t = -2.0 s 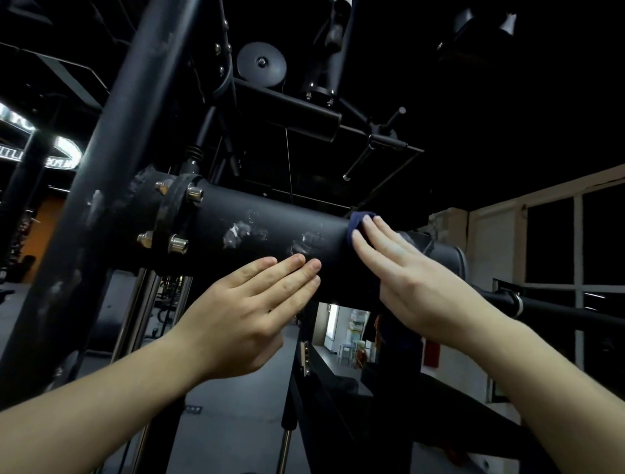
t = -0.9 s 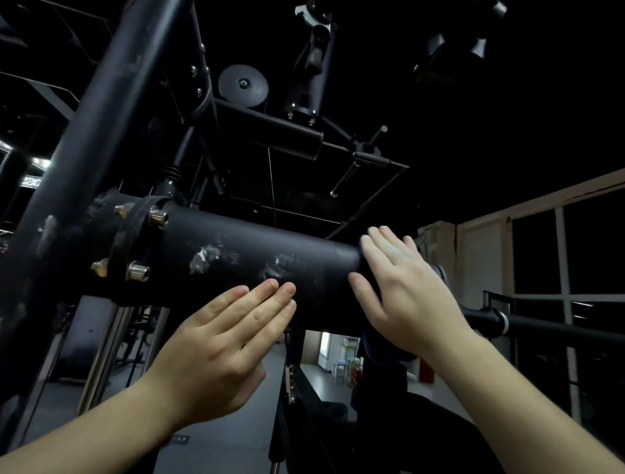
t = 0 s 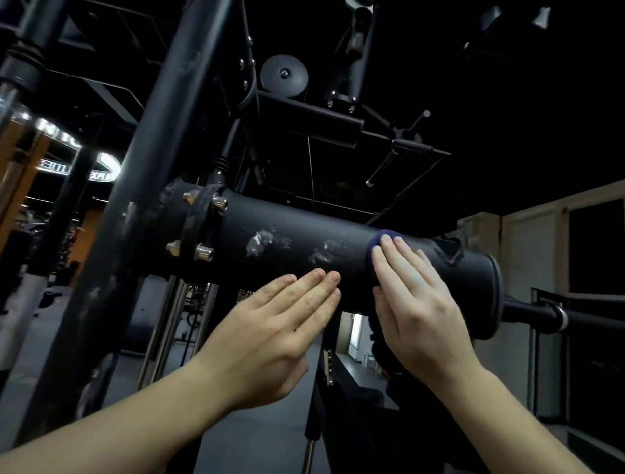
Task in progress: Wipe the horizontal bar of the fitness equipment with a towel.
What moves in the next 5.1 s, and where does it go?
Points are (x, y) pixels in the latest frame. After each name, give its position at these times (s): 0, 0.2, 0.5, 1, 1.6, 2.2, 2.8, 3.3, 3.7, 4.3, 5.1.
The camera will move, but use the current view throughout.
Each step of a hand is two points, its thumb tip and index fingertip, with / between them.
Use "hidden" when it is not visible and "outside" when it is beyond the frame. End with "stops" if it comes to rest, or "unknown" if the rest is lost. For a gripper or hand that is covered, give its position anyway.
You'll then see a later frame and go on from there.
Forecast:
dark blue towel: (379, 239) (358, 227) (372, 238) (356, 230) (352, 230) (330, 224) (349, 229) (353, 228) (355, 229) (358, 232) (336, 226)
left hand: (299, 340)/(329, 285) (292, 342)/(323, 287) (289, 348)/(320, 292) (288, 346)/(319, 290) (275, 332)/(310, 281) (268, 319)/(304, 273) (192, 279)/(222, 226) (198, 280)/(218, 233) (199, 290)/(214, 229) (199, 290)/(213, 230) (208, 294)/(211, 235)
right hand: (384, 281)/(381, 248) (368, 260)/(366, 228) (362, 289)/(366, 253) (349, 275)/(356, 241) (327, 290)/(349, 244) (320, 283)/(340, 224) (333, 294)/(353, 238) (338, 297)/(357, 237) (339, 293)/(360, 239) (342, 292)/(360, 245) (325, 284)/(340, 238)

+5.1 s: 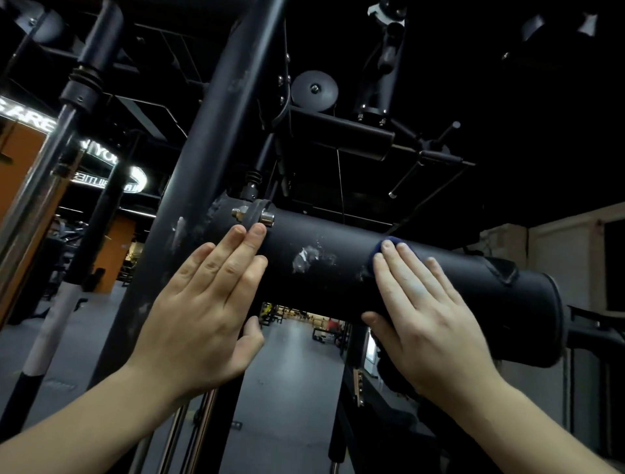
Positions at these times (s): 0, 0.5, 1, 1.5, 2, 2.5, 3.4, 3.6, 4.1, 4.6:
dark blue towel: (384, 242) (385, 246) (379, 259) (379, 249) (370, 258) (367, 246) (357, 241) (343, 230) (338, 230) (329, 236)
right hand: (373, 304)/(387, 255) (375, 305)/(379, 264) (377, 320)/(375, 276) (378, 312)/(375, 265) (371, 319)/(361, 277) (366, 309)/(360, 262) (358, 305)/(348, 256) (342, 293)/(334, 245) (335, 293)/(329, 246) (326, 307)/(316, 253)

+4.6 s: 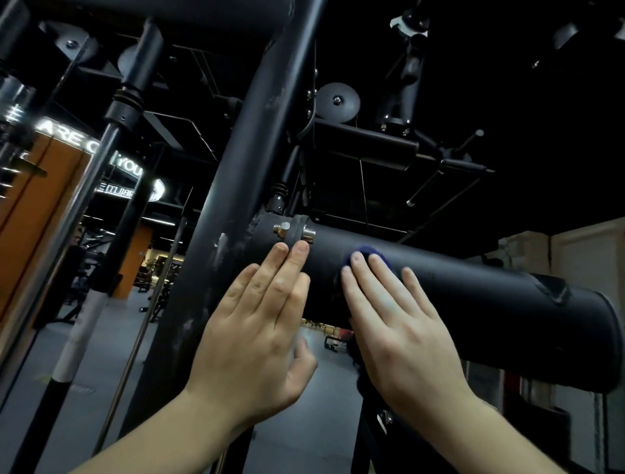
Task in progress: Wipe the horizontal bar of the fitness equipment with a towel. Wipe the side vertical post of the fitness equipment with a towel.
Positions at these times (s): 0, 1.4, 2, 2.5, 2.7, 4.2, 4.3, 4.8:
dark blue towel: (366, 251) (395, 255) (344, 269) (242, 251) (192, 243) (194, 293) (191, 297) (193, 318)
left hand: (298, 334)/(298, 270) (290, 335)/(298, 271) (274, 365)/(296, 284) (156, 440)/(184, 343) (151, 422)/(171, 339) (88, 434)/(135, 349) (87, 438)/(135, 354) (96, 443)/(155, 363)
right hand: (364, 324)/(354, 268) (401, 289)/(403, 255) (339, 335)/(332, 288) unknown

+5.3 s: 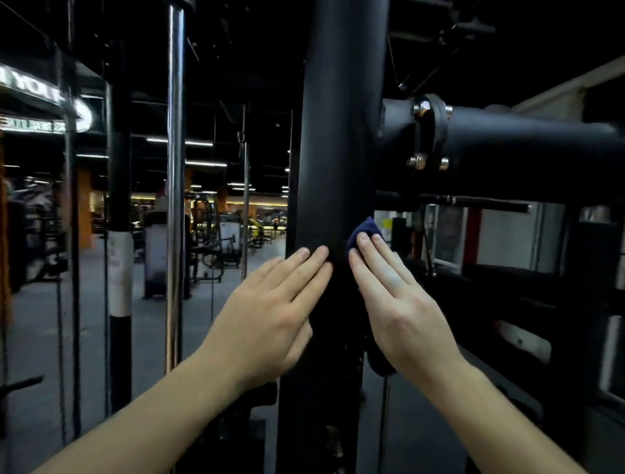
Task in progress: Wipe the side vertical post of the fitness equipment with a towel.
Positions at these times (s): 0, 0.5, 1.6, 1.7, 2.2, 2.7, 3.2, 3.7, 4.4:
dark blue towel: (364, 230) (353, 196) (351, 138) (352, 156) (355, 230) (363, 282) (360, 344) (350, 298) (364, 366)
left hand: (303, 316)/(323, 263) (293, 335)/(314, 286) (312, 287)/(323, 237) (303, 288)/(315, 242) (293, 293)/(308, 246) (304, 359)/(333, 302) (299, 397)/(327, 338) (293, 384)/(312, 332) (286, 396)/(309, 343)
right hand: (374, 279)/(358, 248) (362, 255)/(345, 218) (360, 229)/(339, 170) (375, 242)/(337, 185) (344, 305)/(336, 254) (376, 332)/(356, 299) (369, 395)/(349, 356) (355, 357)/(333, 319) (373, 415)/(350, 381)

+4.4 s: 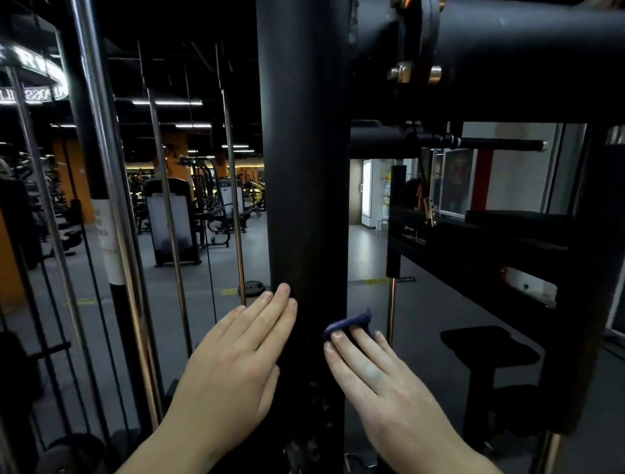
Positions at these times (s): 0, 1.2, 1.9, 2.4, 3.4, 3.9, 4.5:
dark blue towel: (348, 323) (310, 259) (344, 372) (348, 383) (347, 376) (347, 342) (340, 316)
left hand: (265, 357)/(289, 301) (256, 376)/(279, 318) (285, 413)/(309, 346) (283, 431)/(302, 365) (303, 416)/(309, 355) (290, 413)/(311, 343) (316, 385)/(322, 324)
right hand: (357, 371)/(333, 339) (327, 325)/(298, 289) (349, 425)/(329, 387) (353, 439)/(330, 400) (355, 427)/(334, 396) (358, 395)/(338, 357) (348, 384)/(348, 321)

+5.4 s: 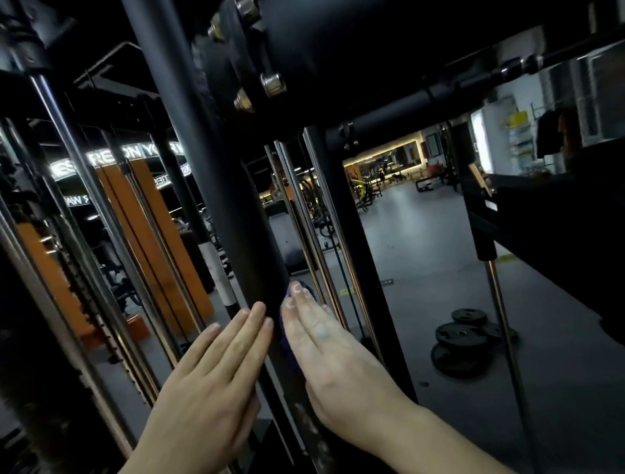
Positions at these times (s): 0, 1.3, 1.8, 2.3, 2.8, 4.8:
dark blue towel: (292, 290) (220, 180) (258, 218) (316, 377) (335, 399) (297, 385)
left hand: (253, 390)/(268, 319) (227, 338)/(248, 269) (227, 329)/(245, 267) (261, 409)/(276, 350) (270, 448)/(287, 391) (257, 453)/(279, 390)
right hand: (312, 354)/(293, 296) (265, 219)/(228, 171) (287, 286)/(244, 239) (349, 424)/(316, 379) (349, 462)/(318, 414) (289, 433)/(289, 398)

